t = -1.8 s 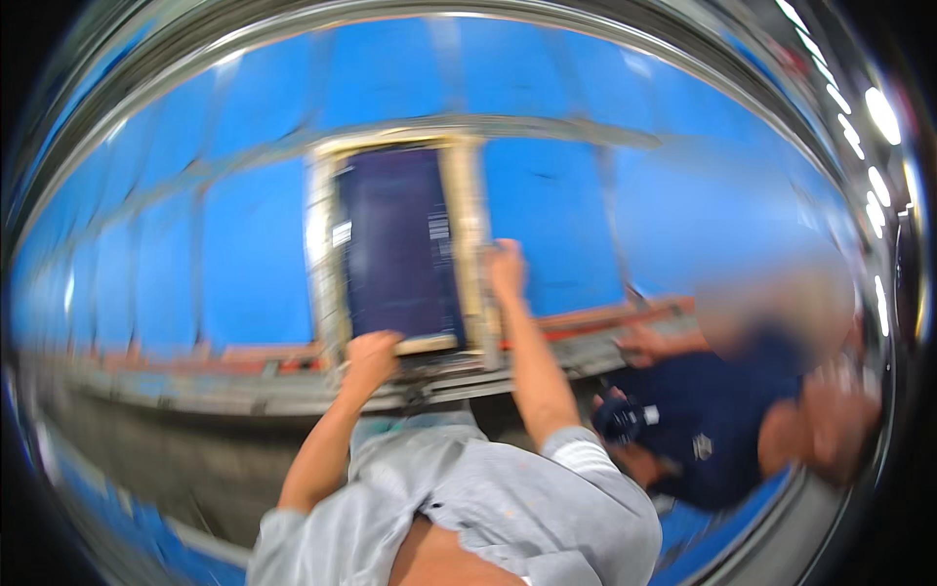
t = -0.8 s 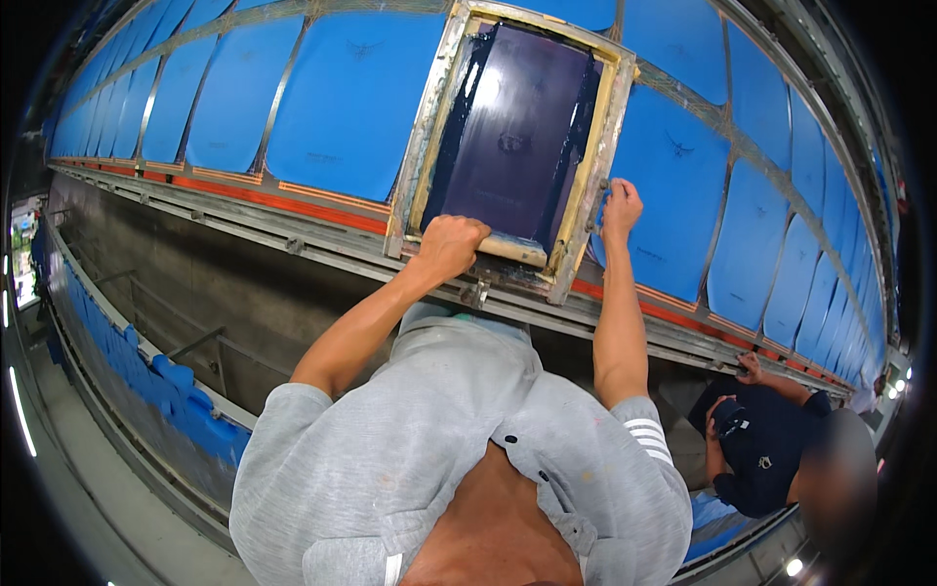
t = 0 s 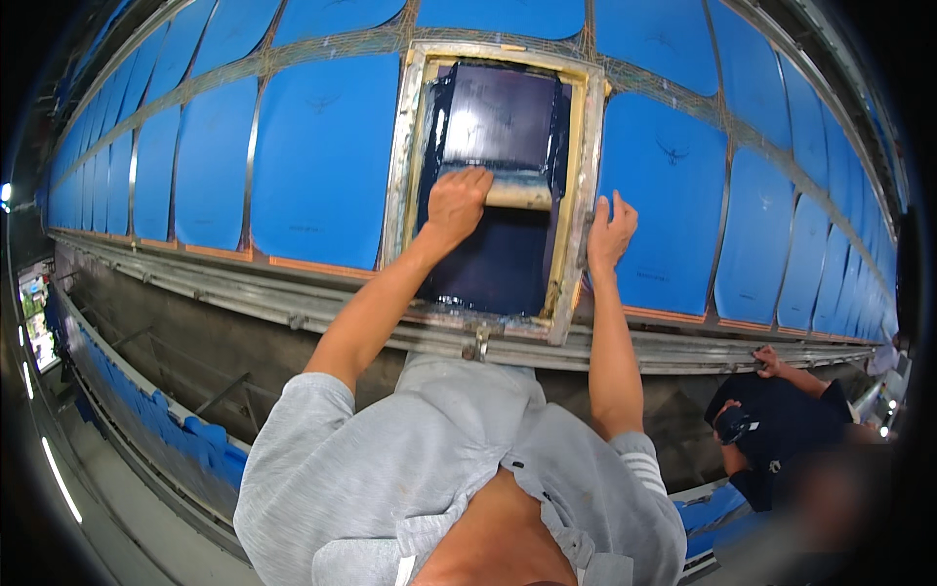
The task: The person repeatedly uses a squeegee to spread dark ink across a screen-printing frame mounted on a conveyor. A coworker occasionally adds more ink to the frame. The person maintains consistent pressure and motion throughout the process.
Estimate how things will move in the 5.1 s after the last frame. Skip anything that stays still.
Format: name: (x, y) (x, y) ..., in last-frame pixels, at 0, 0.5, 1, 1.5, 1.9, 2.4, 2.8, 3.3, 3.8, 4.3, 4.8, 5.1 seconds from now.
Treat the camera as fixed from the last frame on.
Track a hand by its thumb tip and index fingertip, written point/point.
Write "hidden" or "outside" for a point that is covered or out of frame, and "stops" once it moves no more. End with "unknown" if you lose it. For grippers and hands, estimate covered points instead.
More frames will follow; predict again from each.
screen-printing frame with dark ink: (495, 188) (495, 188) (495, 188) (495, 188) (495, 188) (495, 188) (506, 176) (428, 154) (365, 160) (364, 164) (343, 163) (343, 163)
wooden-handled squeegee: (498, 192) (517, 51) (489, 258) (506, 155) (575, 119) (506, 279) (510, 272) (420, 274) (328, 266) (334, 261) (351, 58) (357, 57)
left hand: (477, 187)/(489, 176) (497, 55)/(507, 53) (468, 254)/(473, 252) (481, 155)/(489, 153) (535, 97)/(532, 93) (489, 281)/(485, 279) (488, 273)/(489, 268) (401, 281)/(408, 268) (307, 269)/(320, 257) (319, 258)/(328, 242) (337, 68)/(350, 60) (336, 65)/(350, 57)
right hand: (601, 197)/(614, 189) (542, 68)/(540, 60) (514, 258)/(511, 252) (535, 163)/(529, 159) (565, 111)/(562, 100) (518, 286)/(523, 279) (601, 183)/(621, 180) (546, 161)/(544, 163) (464, 161)/(468, 166) (459, 159)/(466, 164) (362, 64)/(376, 43) (379, 59)/(383, 57)

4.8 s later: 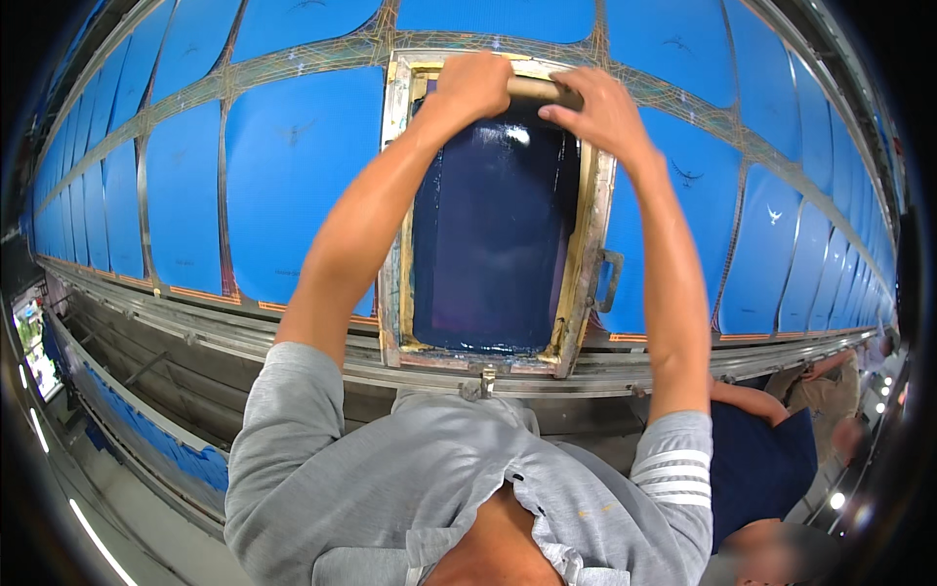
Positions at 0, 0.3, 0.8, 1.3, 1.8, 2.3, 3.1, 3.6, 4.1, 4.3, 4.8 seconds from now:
screen-printing frame with dark ink: (495, 217) (495, 217) (495, 217) (495, 217) (495, 217) (495, 217) (353, 180) (347, 192) (317, 206) stops
wooden-handled squeegee: (520, 88) (516, 83) (484, 336) (518, 102) (503, 191) (486, 336) (329, 316) (325, 333) (314, 155) (320, 72) (311, 192)
left hand: (491, 93)/(502, 84) (488, 88)/(503, 80) (462, 331)/(477, 322) (487, 105)/(499, 100) (474, 191)/(487, 186) (464, 338)/(476, 325) (313, 318)/(320, 311) (308, 330)/(316, 318) (295, 159)/(302, 155) (304, 85)/(317, 78) (291, 192)/(304, 188)
right hand: (551, 108)/(563, 83) (548, 97)/(545, 92) (512, 337)/(508, 329) (550, 113)/(545, 110) (537, 197)/(531, 193) (555, 278)/(578, 249) (471, 200)/(472, 214) (449, 197)/(456, 203) (364, 143)/(386, 124) (330, 85)/(342, 60) (338, 190)/(338, 188)

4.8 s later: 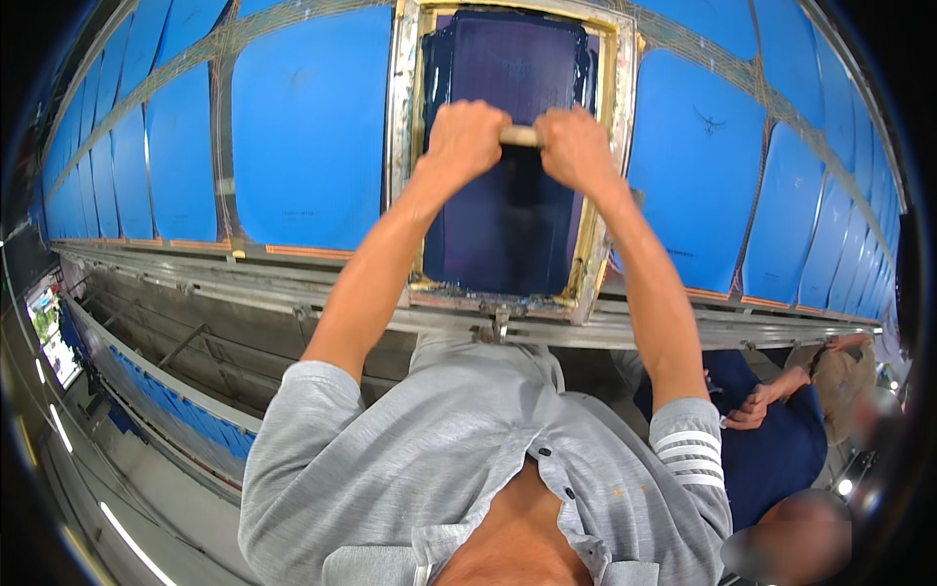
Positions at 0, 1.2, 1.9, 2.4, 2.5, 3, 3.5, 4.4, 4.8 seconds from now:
screen-printing frame with dark ink: (508, 152) (508, 152) (508, 152) (501, 122) (450, 112) (374, 121) (370, 124) (349, 134) (349, 134)
wooden-handled squeegee: (517, 135) (537, 22) (502, 268) (482, 274) (431, 265) (342, 251) (339, 221) (346, 79) (343, 256)
left hand: (490, 132)/(504, 129) (501, 28)/(515, 23) (476, 267)/(489, 258) (448, 277)/(469, 259) (404, 267)/(422, 249) (319, 253)/(334, 239) (321, 218)/(326, 213) (322, 83)/(328, 83) (320, 250)/(333, 242)
right hand: (556, 139)/(552, 137) (568, 41)/(561, 36) (569, 218)/(585, 199) (647, 160)/(640, 171) (598, 142)/(594, 152) (489, 126)/(495, 136) (484, 128)/(494, 135) (372, 78)/(374, 74) (365, 256)/(362, 248)

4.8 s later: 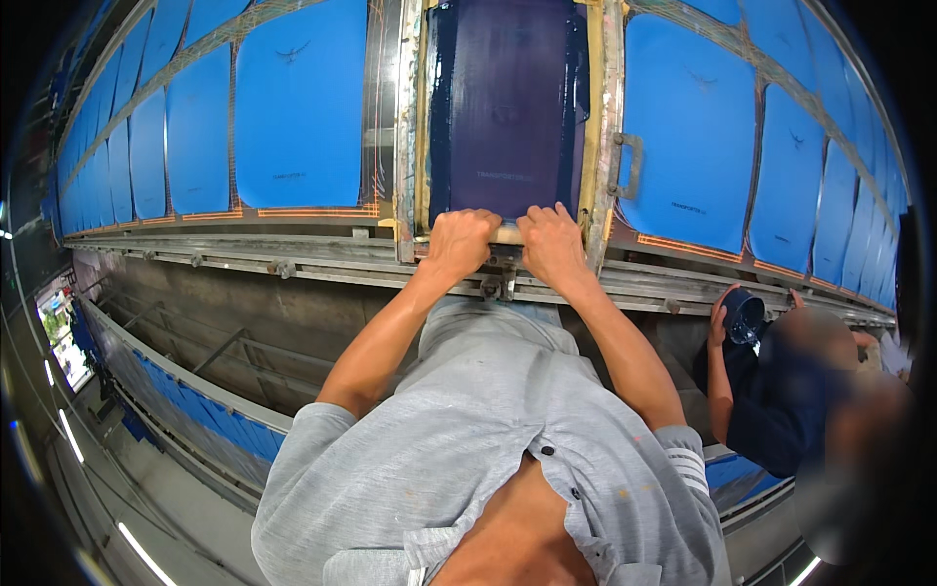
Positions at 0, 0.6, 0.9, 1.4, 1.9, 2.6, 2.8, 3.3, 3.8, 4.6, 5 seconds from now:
screen-printing frame with dark ink: (508, 114) (508, 114) (508, 114) (508, 114) (520, 110) (439, 90) (454, 98) (425, 116) stops
wooden-handled squeegee: (507, 234) outside outside (508, 235) (525, 239) (451, 255) (477, 264) (443, 257) outside (441, 258) (427, 113)
left hand: (480, 228)/(495, 221) outside outside (482, 233)/(495, 224) (497, 245)/(498, 240) (417, 263)/(427, 252) (431, 276)/(450, 248) (407, 268)/(424, 240) outside (413, 258)/(432, 242) (388, 124)/(409, 112)
right hand: (532, 234)/(528, 227) (552, 6)/(545, 2) (551, 7)/(543, 1) (523, 241)/(526, 225) (641, 122)/(629, 120) (594, 70)/(589, 82) (605, 84)/(600, 91) (579, 95)/(582, 99) outside (478, 258)/(473, 248) (470, 112)/(464, 107)

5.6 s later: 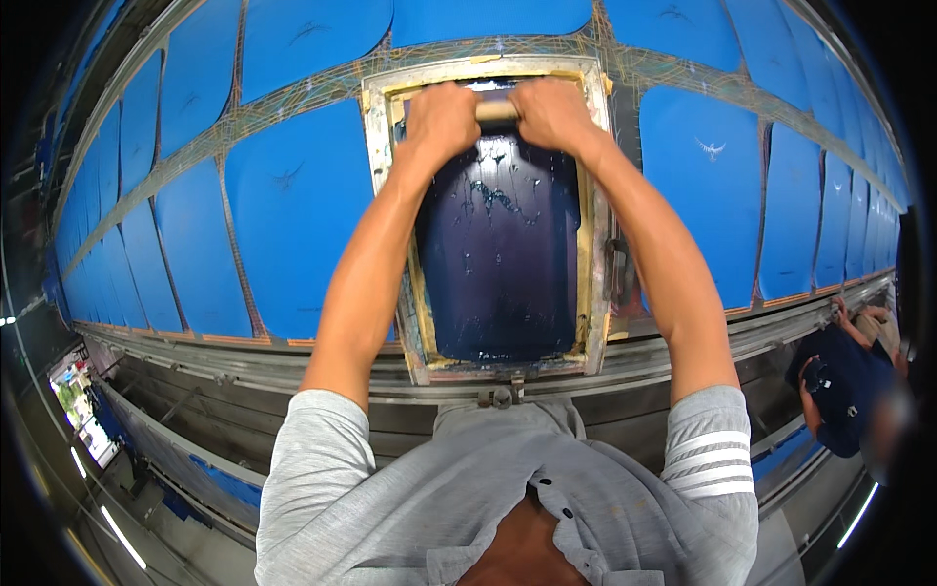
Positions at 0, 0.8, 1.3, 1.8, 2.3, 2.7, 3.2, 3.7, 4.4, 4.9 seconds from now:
screen-printing frame with dark ink: (493, 227) (507, 225) (506, 216) (504, 201) (503, 222) stops
wooden-handled squeegee: (493, 111) (504, 340) (495, 341) (497, 329) (498, 349) (510, 170) (499, 52) (518, 297) (512, 78) (514, 172)
left hand: (463, 117)/(478, 107) (478, 346)/(495, 329) (464, 356)/(484, 332) (463, 343)/(484, 319) (472, 360)/(487, 338) (481, 176)/(498, 152) (465, 60)/(482, 49) (492, 298)/(505, 293) (477, 85)/(494, 77) (479, 177)/(500, 166)
right hand: (528, 116)/(525, 110) (612, 215)/(621, 208) (607, 204)/(600, 213) (614, 200)/(609, 205) (614, 204)/(610, 211) (624, 219)/(621, 223) (533, 55)/(527, 51) (554, 294)/(549, 293) (549, 84)/(544, 82) (555, 174)/(549, 173)

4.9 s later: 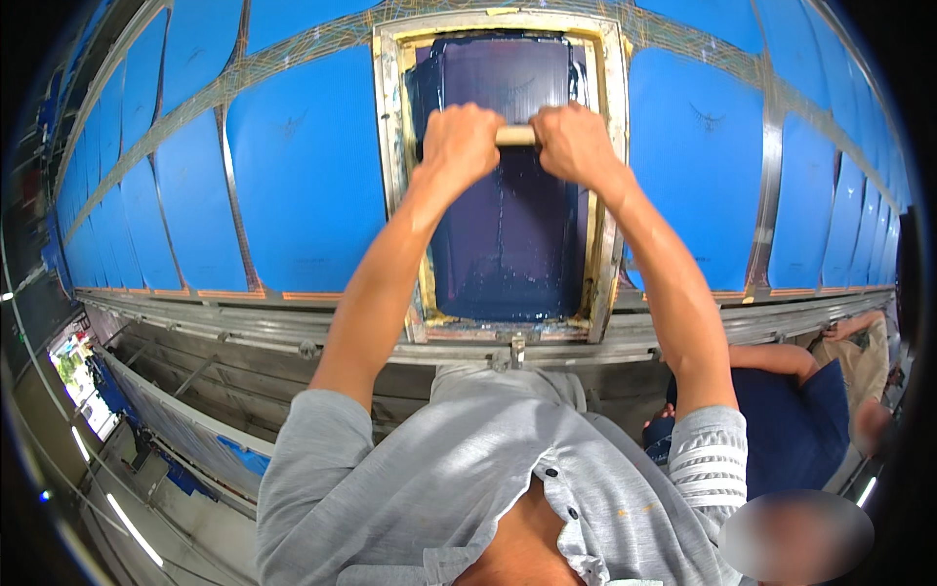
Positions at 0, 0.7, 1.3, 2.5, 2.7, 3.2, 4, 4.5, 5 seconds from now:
screen-printing frame with dark ink: (502, 179) (503, 171) (381, 162) (356, 175) (348, 181) (345, 180) (316, 194) stops
wooden-handled squeegee: (514, 136) (512, 302) (395, 301) (270, 184) (248, 159) (334, 312) (311, 68) (311, 104) (343, 305)
left hand: (482, 139)/(502, 130) (487, 308)/(503, 292) (373, 308)/(380, 293) (274, 211)/(272, 205) (253, 150)/(251, 147) (318, 315)/(325, 306) (284, 87)/(299, 74) (284, 120)/(294, 112) (323, 309)/(336, 298)
right hand: (551, 140)/(546, 139) (630, 179)/(647, 173) (515, 163)/(516, 163) (471, 160)/(485, 164) (464, 168)/(479, 168) (464, 161)/(481, 160) (364, 88)/(390, 56) (336, 98)/(339, 97) (366, 308)/(364, 304)

